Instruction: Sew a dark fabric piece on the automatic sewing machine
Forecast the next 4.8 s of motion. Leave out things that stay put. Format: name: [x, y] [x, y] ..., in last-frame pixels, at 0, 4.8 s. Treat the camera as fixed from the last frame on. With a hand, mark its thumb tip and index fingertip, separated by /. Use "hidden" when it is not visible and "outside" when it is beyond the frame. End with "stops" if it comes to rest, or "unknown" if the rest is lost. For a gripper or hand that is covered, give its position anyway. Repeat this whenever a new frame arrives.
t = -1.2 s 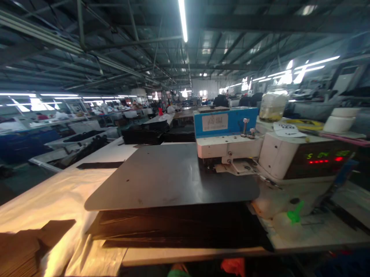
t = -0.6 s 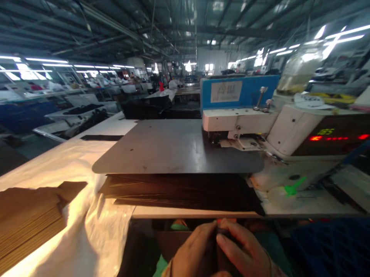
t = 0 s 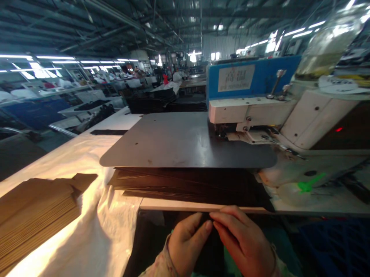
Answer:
long dark fabric strip: [212, 252] [180, 159]
left hand: [212, 224]/[219, 220] [191, 183]/[196, 176]
right hand: [222, 225]/[211, 218] [181, 161]/[175, 160]

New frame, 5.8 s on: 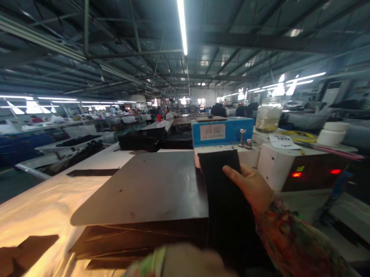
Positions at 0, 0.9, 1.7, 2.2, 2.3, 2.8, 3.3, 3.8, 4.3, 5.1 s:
long dark fabric strip: [225, 208] [214, 223] [213, 225] [216, 222] [217, 223] [217, 222] [216, 218] [213, 209] [211, 206] [211, 209]
right hand: [221, 173]/[214, 170] [208, 191]/[208, 185] [211, 194]/[203, 187] [208, 182]/[204, 181] [208, 181]/[204, 179] [207, 180]/[205, 179] [208, 180]/[206, 181] stops

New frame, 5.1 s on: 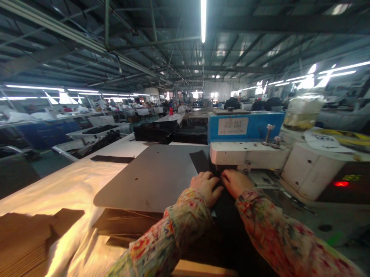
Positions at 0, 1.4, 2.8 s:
long dark fabric strip: [225, 208] [224, 200] [206, 169]

